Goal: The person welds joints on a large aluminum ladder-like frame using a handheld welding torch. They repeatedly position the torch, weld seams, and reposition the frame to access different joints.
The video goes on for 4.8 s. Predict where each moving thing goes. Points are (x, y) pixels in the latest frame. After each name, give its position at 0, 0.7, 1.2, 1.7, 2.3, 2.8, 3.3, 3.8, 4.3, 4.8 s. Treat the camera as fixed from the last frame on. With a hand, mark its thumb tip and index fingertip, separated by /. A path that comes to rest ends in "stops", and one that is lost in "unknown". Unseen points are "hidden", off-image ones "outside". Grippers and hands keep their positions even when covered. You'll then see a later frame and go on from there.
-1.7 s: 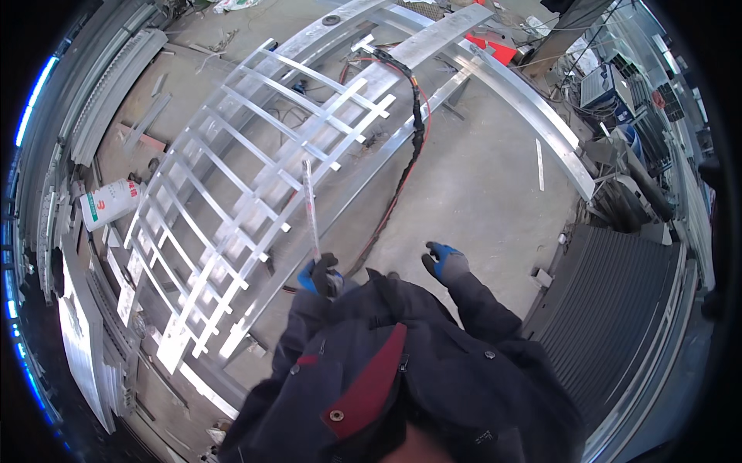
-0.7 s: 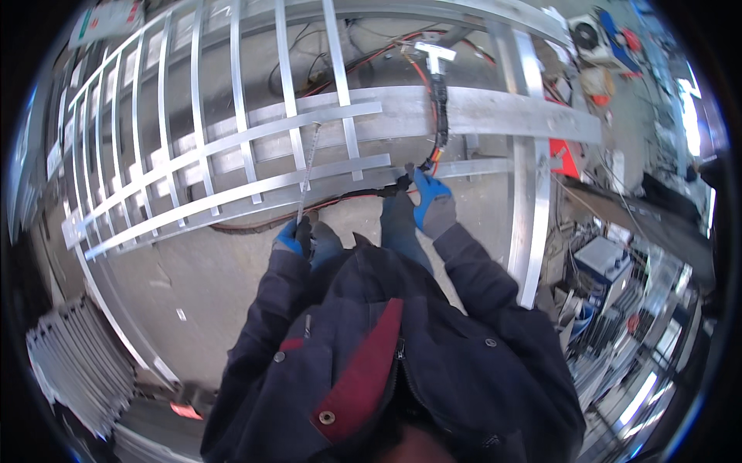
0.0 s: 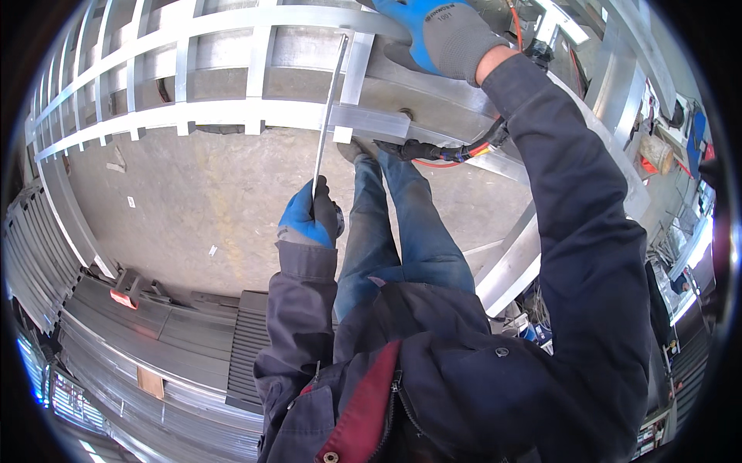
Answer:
tape measure: (334, 220) (328, 212) (329, 213) (334, 211) (334, 210) (329, 213) (354, 264) (471, 264) (572, 178) (580, 151)
left hand: (322, 194)/(327, 182) (313, 186)/(315, 177) (314, 183)/(316, 173) (320, 180)/(320, 171) (320, 180)/(319, 169) (315, 181)/(316, 173) (325, 233)/(340, 215) (365, 230)/(344, 161) (362, 240)/(358, 220) (404, 240)/(394, 223)
right hand: (390, 45)/outside (387, 38)/outside (392, 39)/outside (380, 35)/outside (382, 34)/outside (388, 36)/outside (359, 292)/(364, 227) (463, 272)/(470, 240) (570, 170)/(578, 162) (580, 151)/(590, 144)

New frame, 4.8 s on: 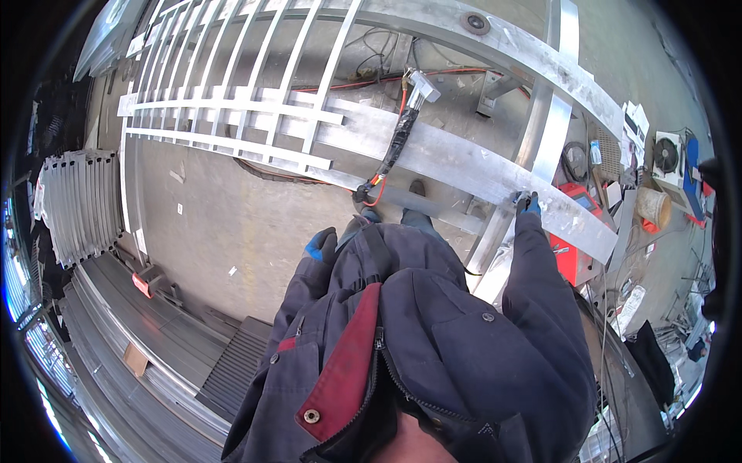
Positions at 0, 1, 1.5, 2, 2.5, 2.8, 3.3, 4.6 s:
handheld welding torch: (422, 89) (421, 86) (397, 71) (359, 33) (307, 68) (307, 67) (312, 66) (366, 58)
tape measure: (522, 199) (497, 179) (472, 162) hidden hidden hidden hidden hidden
left hand: (333, 236)/(332, 228) (316, 137)/(315, 116) (314, 137)/(318, 120) (311, 133)/(318, 121) (315, 133)/(320, 119) stops
right hand: (521, 199)/(534, 191) (419, 107)/(431, 112) (419, 102)/(415, 98) (408, 48)/(404, 69) (356, 86)/(366, 97) (355, 85)/(362, 95) (358, 83)/(365, 94) (419, 57)/(402, 87)

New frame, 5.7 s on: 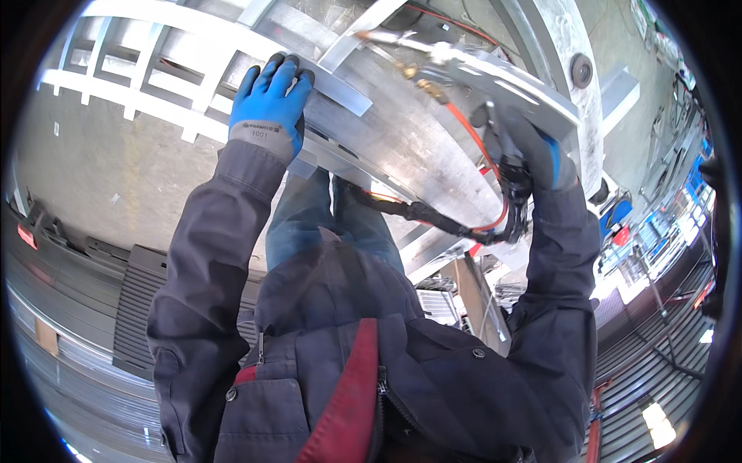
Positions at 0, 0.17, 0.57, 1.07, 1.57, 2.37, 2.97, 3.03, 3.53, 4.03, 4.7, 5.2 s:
handheld welding torch: (504, 90) (472, 91) (535, 88) (470, 72) (463, 70) (462, 69) (466, 77) (466, 78) (470, 83) (530, 172) (538, 285) (453, 339)
left hand: (293, 106)/(309, 74) (291, 102)/(310, 75) (293, 102)/(310, 76) (290, 100)/(308, 76) (290, 99)/(309, 75) (289, 103)/(312, 79) (289, 101)/(309, 79) (289, 101)/(308, 79) (288, 102)/(308, 77) (281, 99)/(302, 75) (316, 268)/(315, 251) (302, 315)/(297, 292)
right hand: (513, 112)/(488, 113) (468, 115)/(453, 118) (537, 105)/(506, 104) (464, 99)/(452, 109) (464, 96)/(452, 104) (460, 97)/(450, 106) (466, 109)/(452, 105) (469, 109)/(452, 105) (475, 113)/(453, 105) (539, 196)/(489, 186) (522, 312)/(510, 262) (431, 371)/(411, 309)

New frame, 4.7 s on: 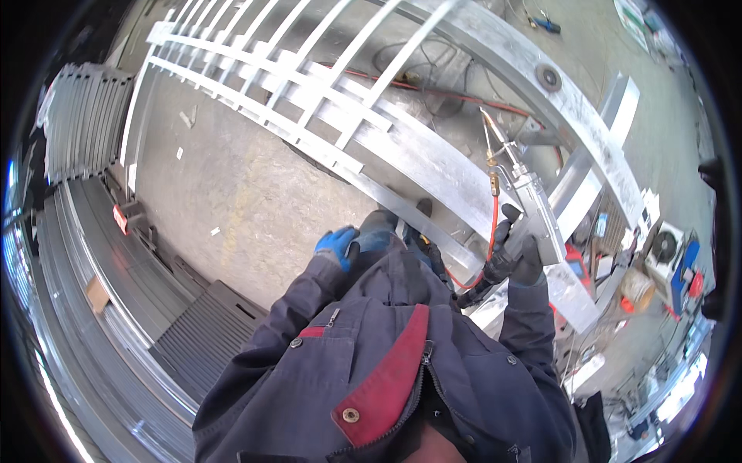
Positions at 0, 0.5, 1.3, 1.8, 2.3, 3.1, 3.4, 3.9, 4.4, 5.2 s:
handheld welding torch: (536, 214) (417, 198) (147, 200) (112, 140) (105, 90) (135, 47) (109, 114) (124, 78) (144, 36) (127, 81)
left hand: (356, 243)/(358, 229) (332, 264)/(335, 248) (219, 280)/(232, 267) (154, 206)/(165, 196) (137, 158)/(149, 148) (154, 80)/(160, 76) (167, 61)/(175, 58) (158, 66)/(165, 64) (163, 56)/(170, 53) (169, 46)/(177, 42)
right hand: (526, 240)/(505, 205) (405, 241)/(396, 201) (147, 228)/(164, 204) (110, 156)/(122, 152) (99, 105)/(116, 95) (125, 60)/(138, 55) (104, 118)/(119, 115) (114, 84)/(130, 83) (133, 43)/(148, 46) (118, 85)/(134, 86)

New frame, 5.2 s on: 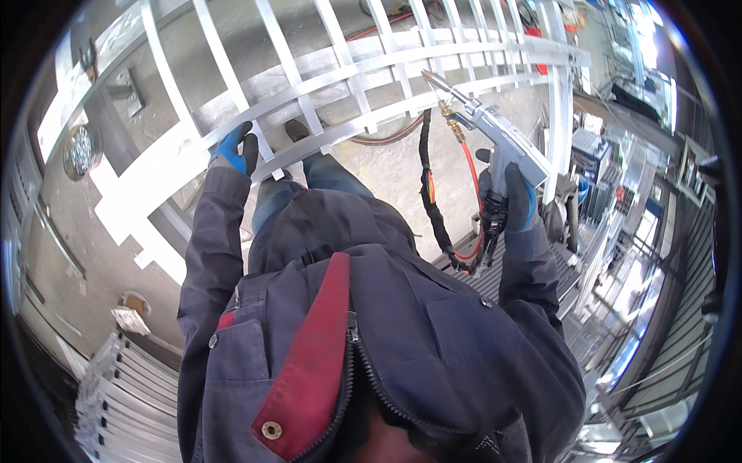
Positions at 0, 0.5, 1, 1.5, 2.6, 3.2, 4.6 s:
handheld welding torch: (508, 145) (494, 251) (481, 201) (440, 104) (255, 55) (214, 71) (216, 70)
left hand: (253, 137)/(249, 125) (269, 149)/(270, 136) (282, 146)/(281, 134) (252, 180)/(244, 172) (230, 155)/(211, 143) stops
right hand: (509, 164)/(486, 151) (491, 268)/(470, 247) (477, 222)/(454, 203) (451, 123)/(411, 123) (259, 64)/(272, 70) (220, 78)/(240, 80) (221, 80)/(235, 79)

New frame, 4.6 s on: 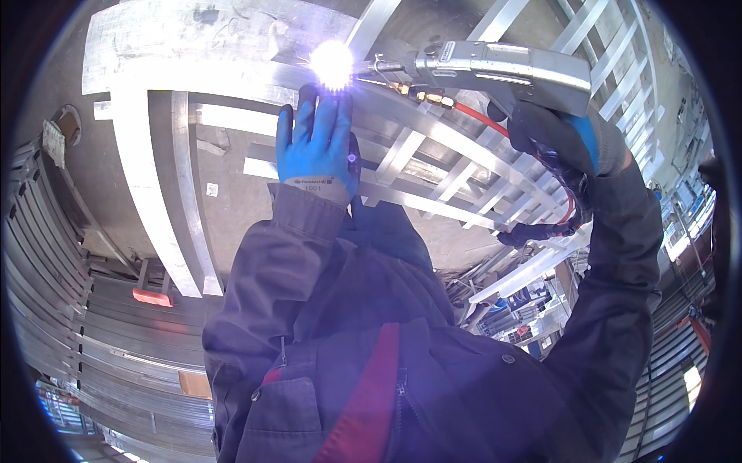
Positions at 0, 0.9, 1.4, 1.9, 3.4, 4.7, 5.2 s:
handheld welding torch: (512, 74) (520, 82) (580, 135) (578, 325) (461, 366) (452, 335) (440, 339)
left hand: (349, 140)/(345, 97) (348, 140)/(347, 95) (342, 137)/(342, 96) (334, 114)/(333, 72) (360, 273)/(381, 248) (386, 263)/(386, 246) (371, 257)/(371, 239)
right hand: (514, 111)/(500, 109) (520, 121)/(507, 115) (578, 168)/(550, 158) (565, 351)/(554, 309) (442, 372)/(449, 359) (439, 345)/(441, 330) (424, 349)/(432, 334)

